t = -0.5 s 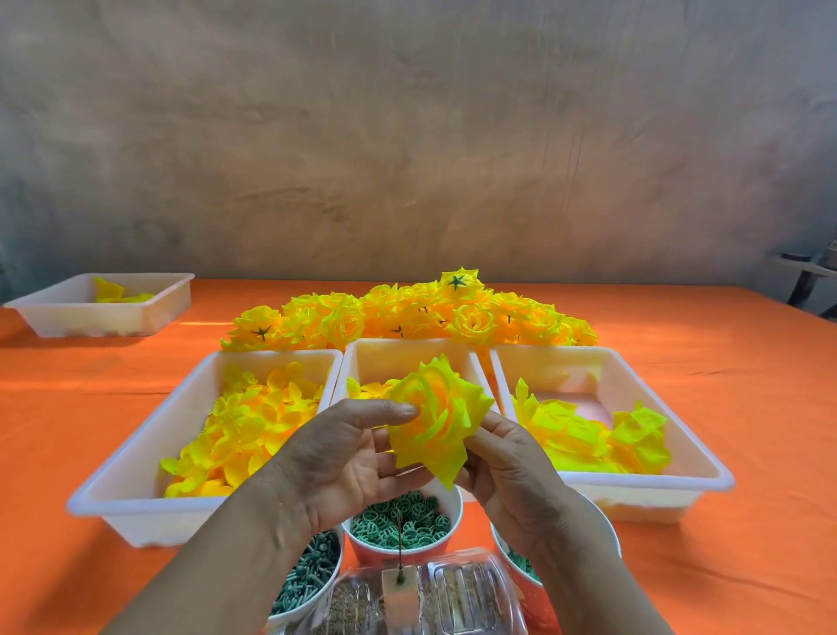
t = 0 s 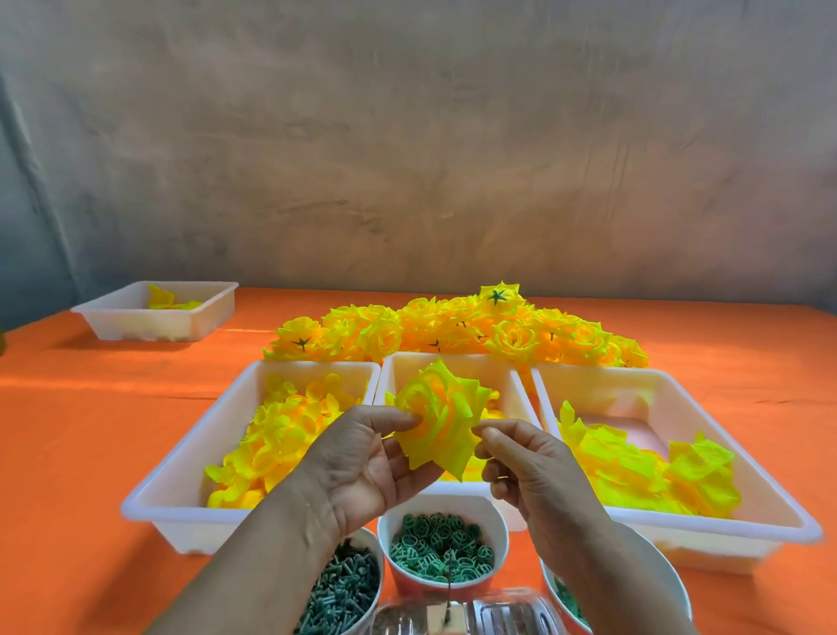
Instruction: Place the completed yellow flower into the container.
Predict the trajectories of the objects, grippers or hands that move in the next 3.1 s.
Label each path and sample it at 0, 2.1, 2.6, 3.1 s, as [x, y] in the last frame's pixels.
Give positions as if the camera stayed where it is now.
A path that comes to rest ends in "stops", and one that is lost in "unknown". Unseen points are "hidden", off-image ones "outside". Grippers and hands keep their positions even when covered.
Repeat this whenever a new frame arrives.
yellow artificial rose: [441, 416] hidden [320, 309] [320, 309]

